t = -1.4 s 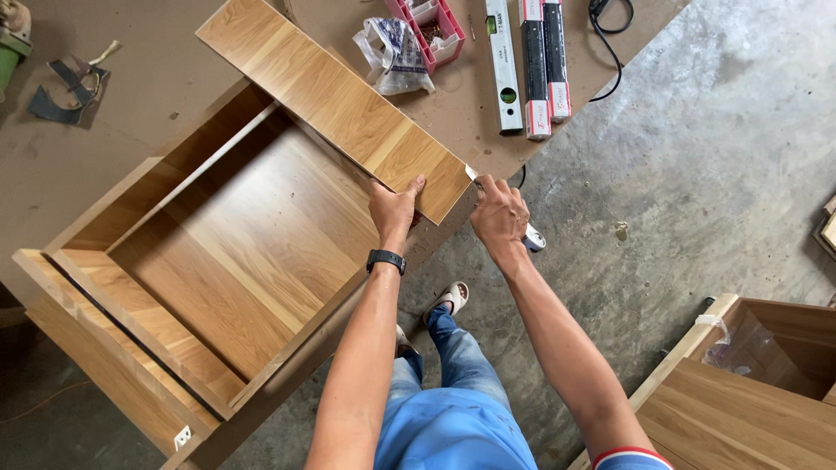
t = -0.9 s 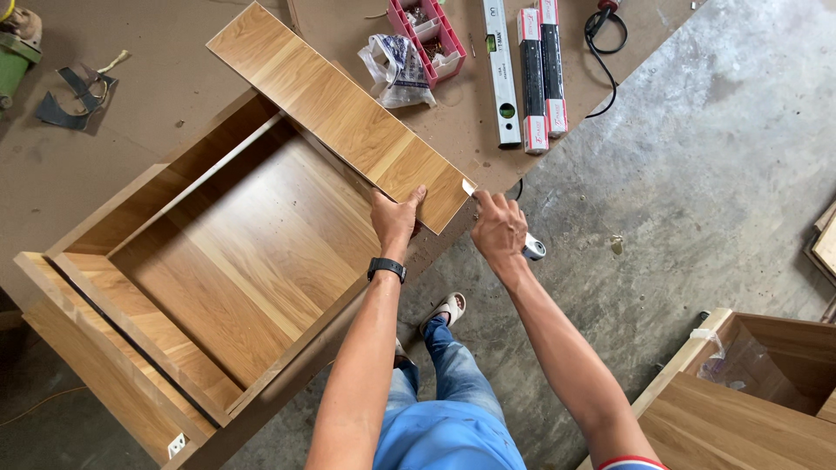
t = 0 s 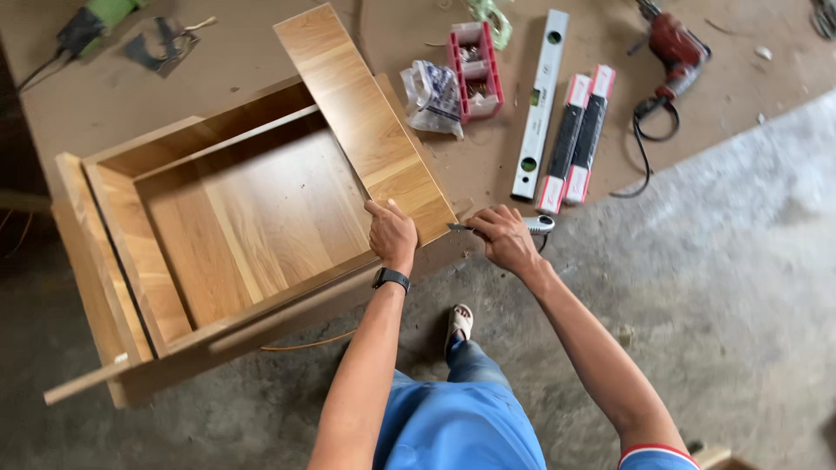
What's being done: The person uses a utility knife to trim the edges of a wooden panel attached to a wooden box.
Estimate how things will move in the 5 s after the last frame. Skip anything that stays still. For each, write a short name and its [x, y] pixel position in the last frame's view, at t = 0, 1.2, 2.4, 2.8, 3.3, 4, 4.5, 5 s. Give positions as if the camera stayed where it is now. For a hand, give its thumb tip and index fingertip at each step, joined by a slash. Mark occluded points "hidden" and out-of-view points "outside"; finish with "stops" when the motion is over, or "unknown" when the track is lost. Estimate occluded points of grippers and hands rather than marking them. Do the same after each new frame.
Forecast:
silver and black utility knife: [503, 226] [481, 190] [440, 120] [417, 85] [406, 65] [368, 1] [391, 130] [398, 125]
left hand: [390, 203]/[381, 208] [387, 202]/[379, 206] [379, 203]/[376, 203] [380, 203]/[373, 203] [384, 205]/[374, 205] [383, 206]/[372, 206] [386, 199]/[362, 189] [385, 199]/[359, 188]
right hand: [472, 229]/[468, 227] [455, 199]/[448, 198] [411, 128]/[405, 126] [389, 94]/[384, 91] [381, 78]/[374, 75] outside [377, 153]/[359, 150] [363, 131]/[357, 124]

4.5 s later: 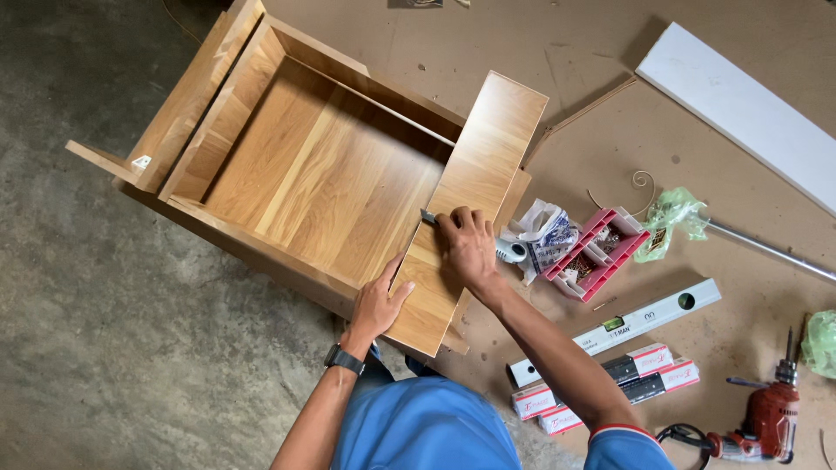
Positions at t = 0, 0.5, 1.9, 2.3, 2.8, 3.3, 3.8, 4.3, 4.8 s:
long narrow wooden panel: [469, 209] [459, 216] [387, 147] [396, 179] [436, 186] [451, 206] [472, 199] [437, 180] [418, 215]
silver and black utility knife: [475, 238] [485, 239] [494, 390] [504, 340] [518, 213] [533, 187] [511, 259] [499, 281] [462, 229]
left hand: [408, 284]/[404, 254] [404, 289]/[401, 255] [368, 173]/[368, 157] [376, 216]/[371, 195] [448, 233]/[444, 217] [354, 307]/[368, 259] [420, 292]/[423, 263] [397, 286]/[395, 252] [376, 301]/[384, 266]
right hand: [448, 239]/[438, 223] [458, 213]/[460, 204] [523, 368]/[510, 352] [534, 313]/[519, 308] [550, 175]/[535, 179] [543, 147]/[544, 155] [495, 226]/[507, 215] [482, 258]/[493, 242] [450, 241]/[471, 222]

